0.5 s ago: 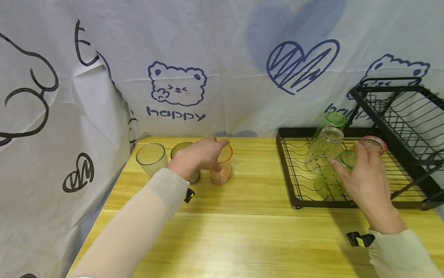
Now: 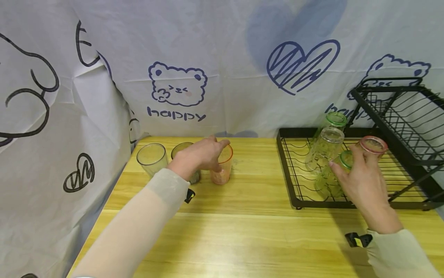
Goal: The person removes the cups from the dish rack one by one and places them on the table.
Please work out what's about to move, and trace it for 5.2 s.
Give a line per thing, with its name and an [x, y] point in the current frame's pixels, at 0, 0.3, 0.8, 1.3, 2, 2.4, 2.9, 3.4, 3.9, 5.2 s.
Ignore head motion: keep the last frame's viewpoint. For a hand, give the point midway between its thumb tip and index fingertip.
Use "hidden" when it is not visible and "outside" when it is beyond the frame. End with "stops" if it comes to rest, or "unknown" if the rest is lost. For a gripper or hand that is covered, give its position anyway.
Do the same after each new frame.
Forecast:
light green glass cup: [335, 175] [334, 174] [334, 175] [334, 174] [333, 167] [324, 164] [314, 165] [297, 171] [283, 173] [266, 168]
left hand: [225, 156] [225, 155] [224, 155] [226, 155] [234, 150] [250, 149] [267, 156] [270, 161] [269, 163] [261, 159]
right hand: [334, 151] [334, 152] [333, 152] [334, 151] [337, 146] [334, 144] [327, 148] [312, 156] [299, 160] [286, 165]

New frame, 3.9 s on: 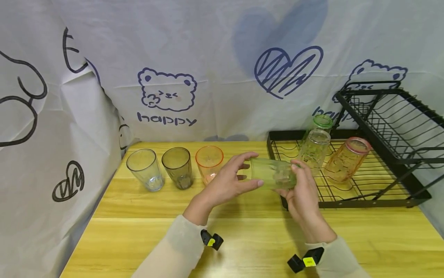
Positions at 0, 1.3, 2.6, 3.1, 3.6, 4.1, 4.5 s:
light green glass cup: [272, 175] [255, 170] [245, 169] stops
left hand: [258, 166] [250, 161] [250, 158] stops
right hand: [288, 161] [275, 166] [272, 191] stops

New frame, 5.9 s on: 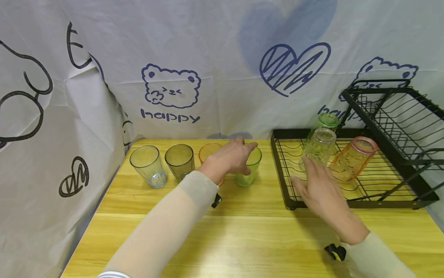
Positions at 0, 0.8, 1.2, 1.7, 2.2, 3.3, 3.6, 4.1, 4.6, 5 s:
clear colorless glass cup: [318, 149] [314, 151] [312, 151] [312, 151] [313, 151] [308, 157] [303, 167] [283, 184] [270, 192] [268, 196]
left hand: [251, 156] [252, 156] [252, 156] [251, 156] [251, 156] [256, 152] [250, 153] [253, 175] [256, 184] [257, 189]
right hand: [293, 163] [309, 126] [306, 130] [307, 132] [308, 131] [318, 134] [318, 145] [300, 166] [284, 177] [279, 180]

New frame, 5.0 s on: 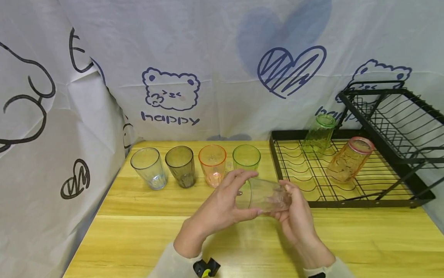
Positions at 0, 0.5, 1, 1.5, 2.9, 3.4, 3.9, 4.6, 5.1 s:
clear colorless glass cup: [267, 196] [259, 200] [240, 200] [194, 202] [139, 201] stops
left hand: [256, 189] [249, 194] [234, 194] [191, 193] [146, 190] [147, 187] stops
right hand: [278, 180] [270, 184] [267, 184] [280, 187] [276, 191] stops

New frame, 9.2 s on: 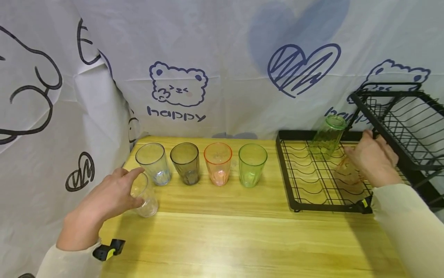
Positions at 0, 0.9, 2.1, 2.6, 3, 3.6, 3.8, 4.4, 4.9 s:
pink glass cup: [352, 167] [353, 166] [347, 166] [351, 167] [355, 170] [355, 180] [350, 184] [319, 187] [303, 190]
left hand: [147, 183] [147, 183] [148, 181] [171, 172] [220, 173] [283, 170] [287, 172] [292, 180] [281, 181]
right hand: [350, 138] [349, 148] [330, 140] [331, 141] [332, 143] [327, 149] [324, 152] [313, 161] [304, 167]

